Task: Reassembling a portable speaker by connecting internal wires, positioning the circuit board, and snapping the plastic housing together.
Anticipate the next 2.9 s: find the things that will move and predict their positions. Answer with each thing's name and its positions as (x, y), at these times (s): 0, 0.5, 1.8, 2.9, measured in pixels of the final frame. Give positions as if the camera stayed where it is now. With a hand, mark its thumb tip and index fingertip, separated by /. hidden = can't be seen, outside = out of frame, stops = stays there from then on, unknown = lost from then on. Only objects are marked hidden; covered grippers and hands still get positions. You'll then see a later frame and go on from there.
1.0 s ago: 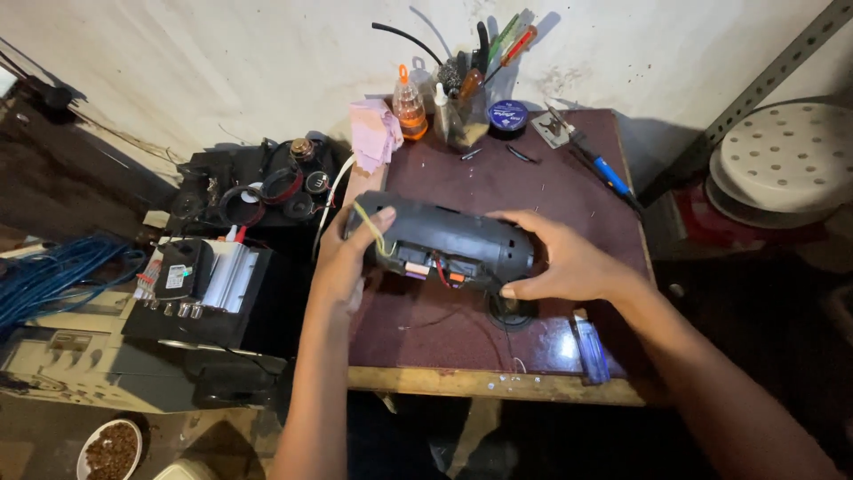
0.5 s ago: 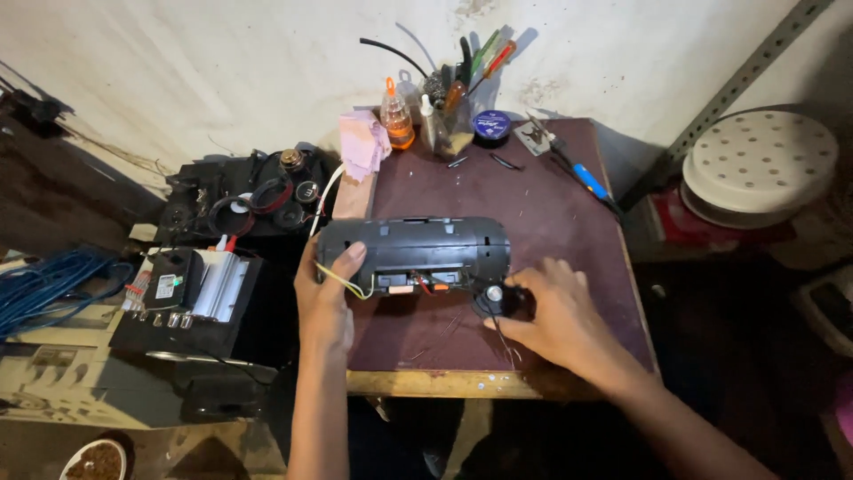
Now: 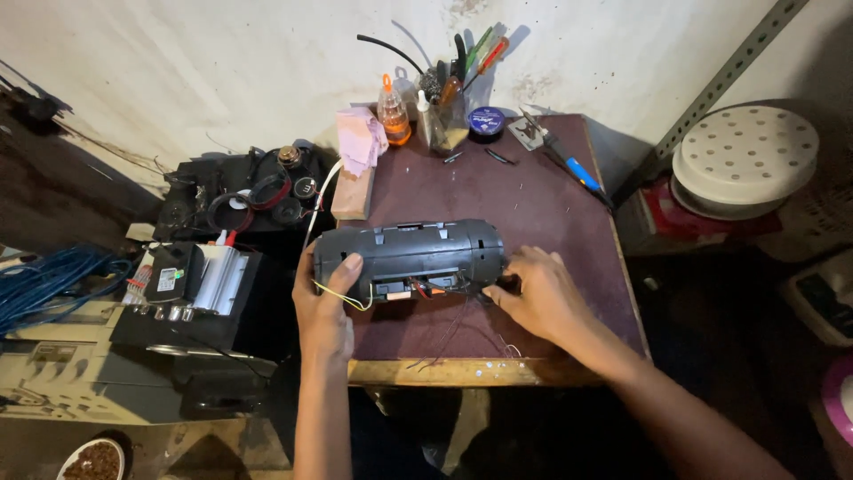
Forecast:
black cylindrical speaker housing: (408, 259) (428, 256) (421, 263) (440, 260)
small round black speaker driver: (507, 284) (529, 258) (523, 254) hidden
left hand: (359, 255)/(332, 236) (388, 259)/(347, 231) (376, 275)/(338, 238) (451, 332)/(364, 259)
right hand: (489, 292)/(504, 284) (515, 278)/(535, 262) (538, 262)/(518, 230) (512, 254)/(495, 190)

